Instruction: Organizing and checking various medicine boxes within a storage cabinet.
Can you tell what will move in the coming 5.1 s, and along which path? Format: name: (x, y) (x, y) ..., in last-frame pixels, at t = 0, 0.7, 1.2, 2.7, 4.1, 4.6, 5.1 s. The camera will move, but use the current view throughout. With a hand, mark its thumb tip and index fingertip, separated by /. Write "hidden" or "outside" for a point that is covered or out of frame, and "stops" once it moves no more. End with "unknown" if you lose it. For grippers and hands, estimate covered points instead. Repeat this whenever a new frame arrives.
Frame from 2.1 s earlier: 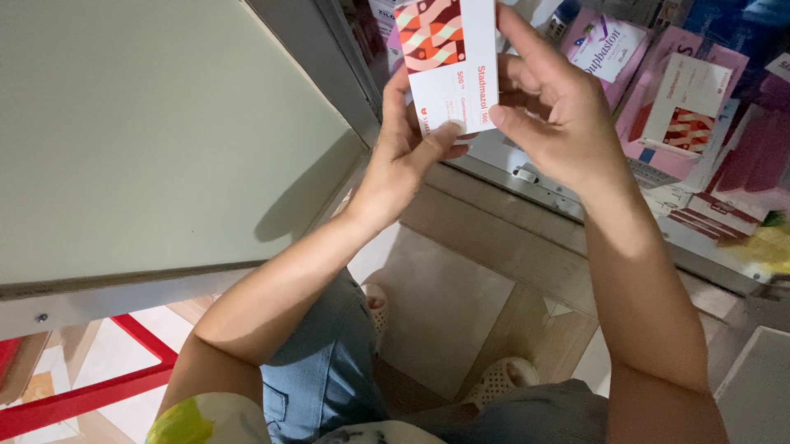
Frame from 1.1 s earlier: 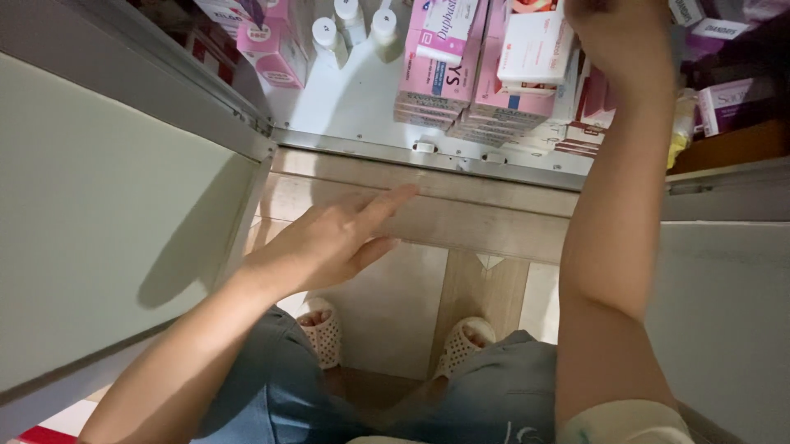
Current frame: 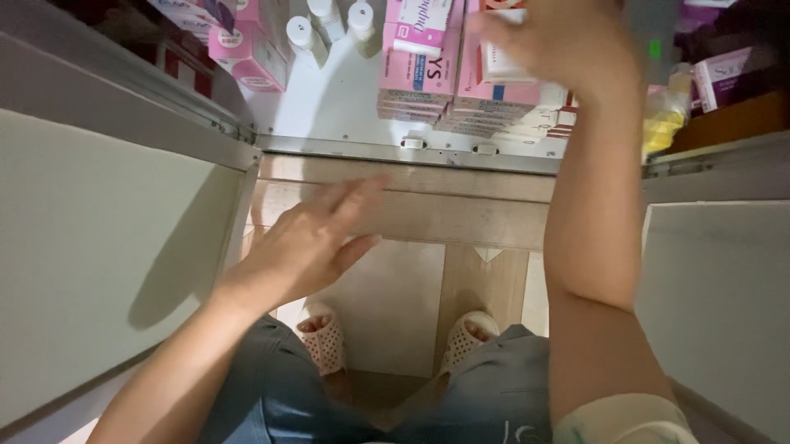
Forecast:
left hand: (375, 243)/(380, 173) (110, 180)/(179, 94) (301, 216)/(321, 131) (239, 193)/(279, 155) (231, 253)/(252, 227) (241, 288)/(261, 263) (240, 212)/(267, 171)

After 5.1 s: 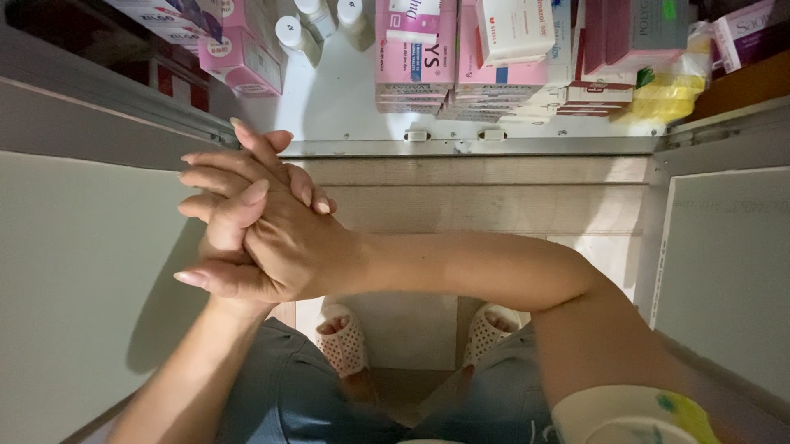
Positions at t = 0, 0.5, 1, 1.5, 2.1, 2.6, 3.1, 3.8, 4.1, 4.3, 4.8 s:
left hand: (222, 251)/(245, 208) (241, 248)/(262, 208) (242, 251)/(268, 215) (253, 251)/(271, 210) (263, 238)/(265, 211) (267, 242)/(266, 209) (243, 227)/(252, 184) (227, 206)/(261, 159) (227, 200)/(272, 156) (234, 197)/(302, 150) (388, 300)/(403, 250)
right hand: (311, 186)/(323, 213) (308, 184)/(323, 212) (322, 197)/(321, 219) (313, 191)/(319, 213) (308, 186)/(321, 204) (224, 230)/(211, 186) (309, 174)/(301, 173) (230, 201)/(285, 166) (223, 242)/(219, 198) (236, 264)/(251, 225) (547, 36)/(540, 13)

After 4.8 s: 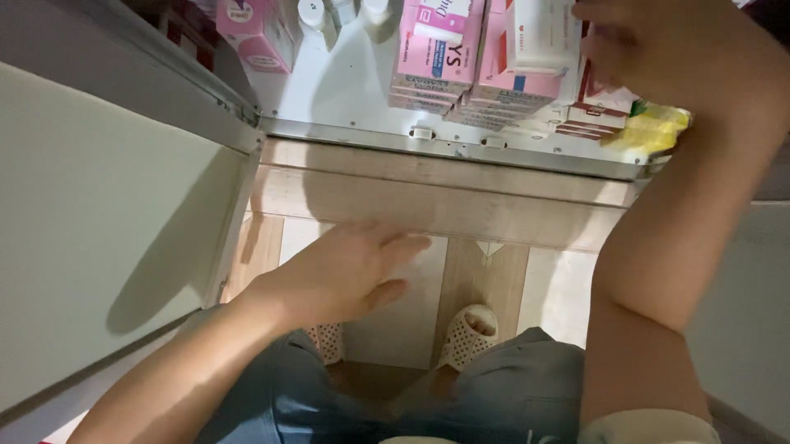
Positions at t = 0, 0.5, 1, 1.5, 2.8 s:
white medicine box with red-orange pattern: (541, 25) (534, 11) (516, 39) (483, 100) (456, 138)
left hand: (403, 288)/(422, 239) (384, 304)/(408, 250) (395, 297)/(422, 228) (428, 261)/(410, 164) (406, 246)/(395, 205)
right hand: (593, 41)/(587, 16) (503, 35)/outside (571, 31)/outside (553, 68)/(494, 73) (506, 126)/(483, 121)

